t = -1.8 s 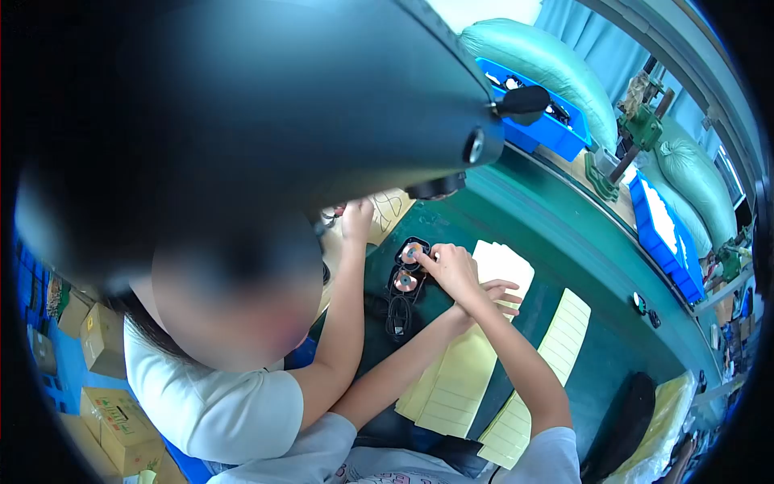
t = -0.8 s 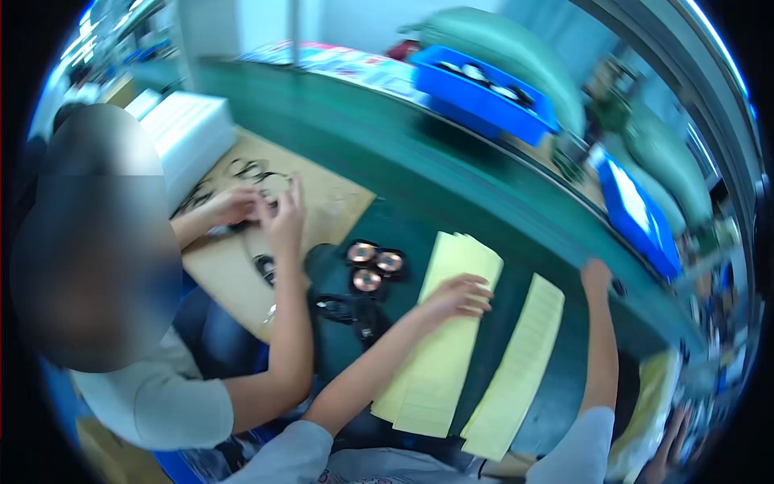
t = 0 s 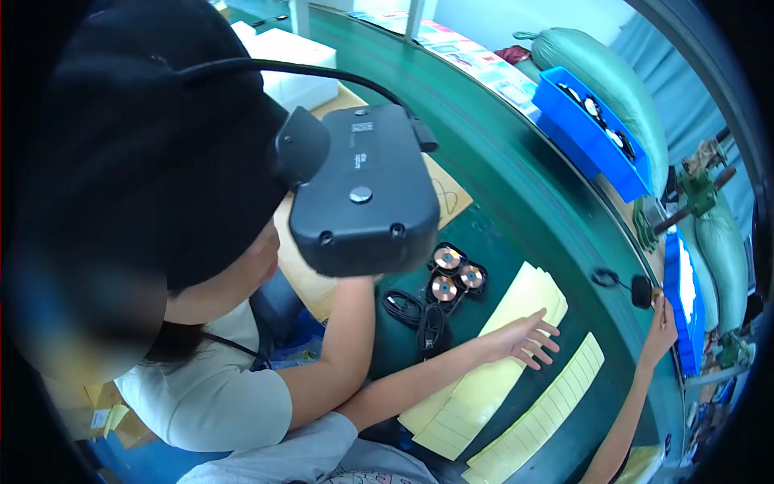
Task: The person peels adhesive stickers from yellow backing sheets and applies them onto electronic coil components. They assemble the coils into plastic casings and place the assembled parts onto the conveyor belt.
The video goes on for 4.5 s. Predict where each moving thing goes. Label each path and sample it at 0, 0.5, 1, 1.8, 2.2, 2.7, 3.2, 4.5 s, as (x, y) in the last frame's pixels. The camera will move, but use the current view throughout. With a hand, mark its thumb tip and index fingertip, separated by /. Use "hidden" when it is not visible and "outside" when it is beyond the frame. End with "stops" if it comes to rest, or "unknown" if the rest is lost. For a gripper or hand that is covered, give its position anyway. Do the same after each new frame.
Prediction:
black charger casing with copper coil and cable: (642, 292) (534, 358) (539, 342) (539, 335) (538, 337) (530, 342) (530, 341) (454, 421)
round white backing paper: hidden hidden (555, 314) (551, 311) (576, 366) hidden hidden hidden
left hand: (544, 312)/(556, 333) (553, 337)/(562, 359) (547, 306)/(561, 308) (538, 292)/(553, 303) (541, 294)/(557, 301) (536, 302)/(549, 308) (536, 301)/(549, 306) (451, 382)/(467, 387)
right hand: (663, 300)/(664, 292) (568, 342)/(563, 336) (562, 307)/(563, 292) (550, 318)/(560, 307) (577, 357)/(575, 359) (474, 429)/(484, 424) (470, 424)/(474, 426) (478, 414)/(484, 410)

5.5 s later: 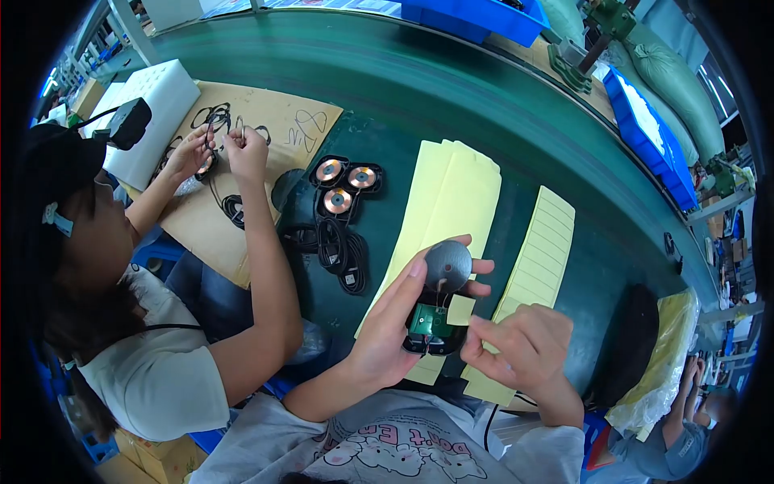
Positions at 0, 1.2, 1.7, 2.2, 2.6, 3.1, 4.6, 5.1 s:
black charger casing with copper coil and cable: (432, 325) (435, 319) (414, 266) (388, 227) (405, 217) (414, 223) (373, 200) (329, 175)
small yellow-backed sticker: (460, 311) (433, 317) (437, 253) hidden hidden hidden hidden hidden
left hand: (418, 254)/(463, 239) (410, 262)/(444, 244) (381, 200)/(425, 183) (348, 176)/(391, 162) (364, 182)/(405, 174) (389, 226)/(414, 180) (364, 184)/(372, 156) (332, 175)/(291, 147)
right hand: (476, 327)/(478, 322) (441, 343)/(443, 333) (444, 249)/(455, 244) (427, 174)/(417, 167) (421, 208)/(402, 187) (434, 217)/(439, 213) (386, 290)/(401, 281) (349, 245)/(353, 239)

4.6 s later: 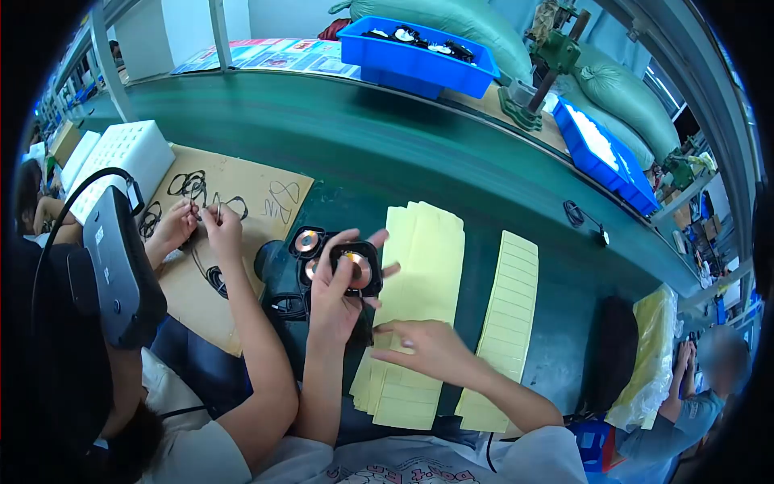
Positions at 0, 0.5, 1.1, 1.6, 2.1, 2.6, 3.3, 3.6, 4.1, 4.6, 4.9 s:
black charger casing with copper coil and cable: (354, 269) (309, 247) (297, 244) (287, 242) stops
black charger casing with copper coil and cable: (602, 237) (602, 237) (587, 228) (544, 195) (326, 260) (401, 247) (393, 273) (388, 263) (402, 270) (415, 290) (410, 288)
round white backing paper: hidden hidden hidden hidden (350, 259) (395, 205) (388, 238) (405, 250) (417, 251) (429, 251) (435, 250)
left hand: (348, 258)/(351, 230) (314, 248)/(274, 223) (296, 210)/(268, 184) (406, 226)/(413, 220) (386, 213)/(420, 210) (449, 260)/(468, 245) (377, 232)/(420, 200) (436, 257)/(425, 206) (443, 273)/(437, 207) (418, 263)/(446, 231) (421, 248)/(447, 235)
right hand: (377, 348)/(388, 338) (337, 311)/(338, 304) (563, 216)/(566, 217) (547, 177)/(548, 172) (463, 327)/(442, 321) (495, 301)/(494, 290) (438, 239)/(450, 235) (408, 276)/(424, 265) (427, 272)/(436, 270) (433, 255)/(435, 256) (442, 253)/(445, 255)

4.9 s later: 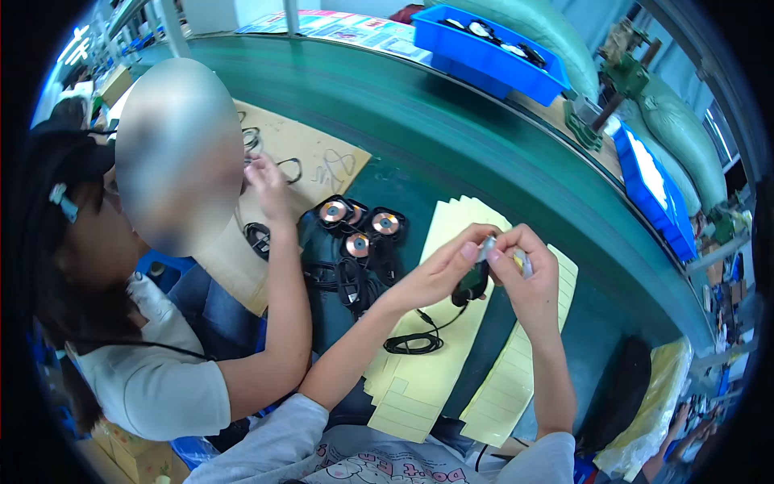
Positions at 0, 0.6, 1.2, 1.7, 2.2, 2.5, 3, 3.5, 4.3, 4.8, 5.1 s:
black charger casing with copper coil and cable: (472, 281) (459, 267) (471, 275) (471, 277) (471, 274) (449, 245) (425, 251) (434, 278) (435, 280) (444, 289) (446, 290)
round white backing paper: (486, 248) (491, 244) (496, 240) (499, 240) (530, 262) (535, 291) hidden hidden (462, 344) (491, 303) (492, 299)
long yellow sticker backing sheet: (444, 327) (444, 327) (444, 327) (444, 327) (444, 327) (444, 327) (444, 327) (460, 302) (452, 313) stops
left hand: (475, 244)/(500, 236) (462, 223)/(491, 224) (484, 241)/(502, 241) (478, 236)/(505, 237) (466, 217)/(503, 238) (422, 193)/(471, 201) (395, 183)/(460, 189) (426, 227)/(463, 248) (422, 235)/(456, 253) (438, 237)/(474, 258) (439, 238)/(474, 258)
right hand: (493, 252)/(496, 256) (502, 232)/(503, 248) (495, 238)/(500, 251) (493, 239)/(494, 254) (533, 243)/(528, 255) (535, 263)/(522, 270) (469, 330)/(472, 302) (469, 316)/(465, 301) (436, 340)/(440, 336) (458, 295)/(462, 292) (460, 291)/(463, 286)

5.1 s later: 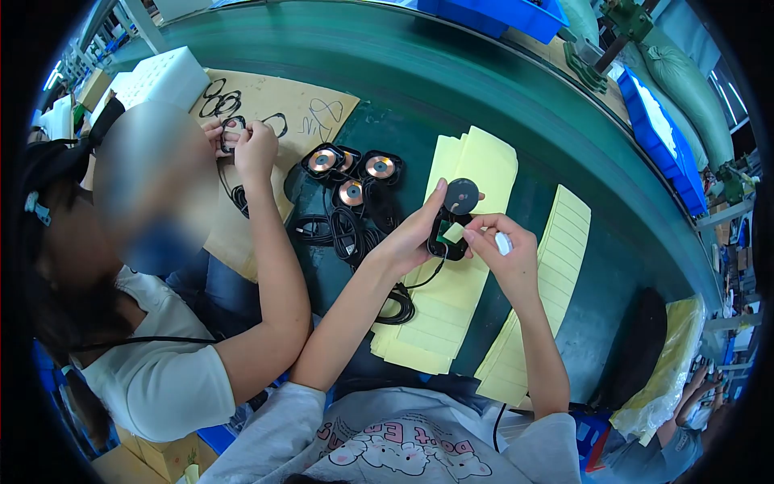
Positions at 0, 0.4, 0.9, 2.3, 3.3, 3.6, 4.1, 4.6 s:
round white backing paper: (503, 243) (500, 245) hidden hidden (516, 228) (526, 216) (530, 219) (535, 224)
left hand: (439, 177)/(480, 199) (440, 180)/(483, 200) (434, 176)/(480, 194) (433, 179)/(470, 194) (431, 175)/(479, 190) (431, 174)/(478, 189) (436, 180)/(476, 195) (450, 211)/(479, 197)
right hand: (467, 235)/(470, 230) (467, 238)/(469, 232) (457, 247)/(463, 240) (454, 241)/(458, 239) (515, 198)/(501, 207) (510, 188)/(486, 197) (484, 203)/(484, 188) (492, 205)/(488, 200)

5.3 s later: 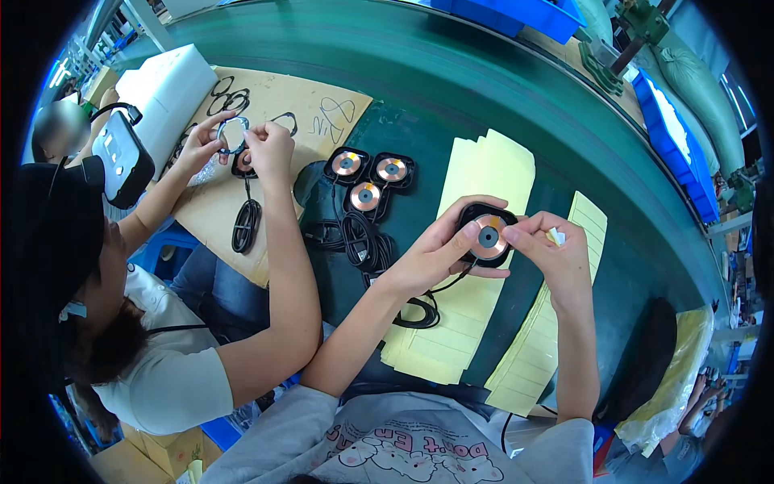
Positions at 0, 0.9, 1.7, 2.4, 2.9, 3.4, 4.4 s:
black charger casing with copper coil and cable: (486, 236) (485, 233) (487, 247) (448, 197) (385, 140) (382, 151) (382, 151)
round white backing paper: (555, 236) (547, 243) (566, 241) (511, 156) (430, 126) hidden hidden
left hand: (477, 219)/(500, 202) (478, 217)/(499, 203) (497, 255)/(502, 199) (343, 343)/(309, 265) unknown
right hand: (508, 230)/(511, 233) (503, 231)/(508, 236) (518, 227)/(533, 234) (452, 164)/(473, 188) (394, 129)/(398, 140) outside (547, 431)/(536, 437)

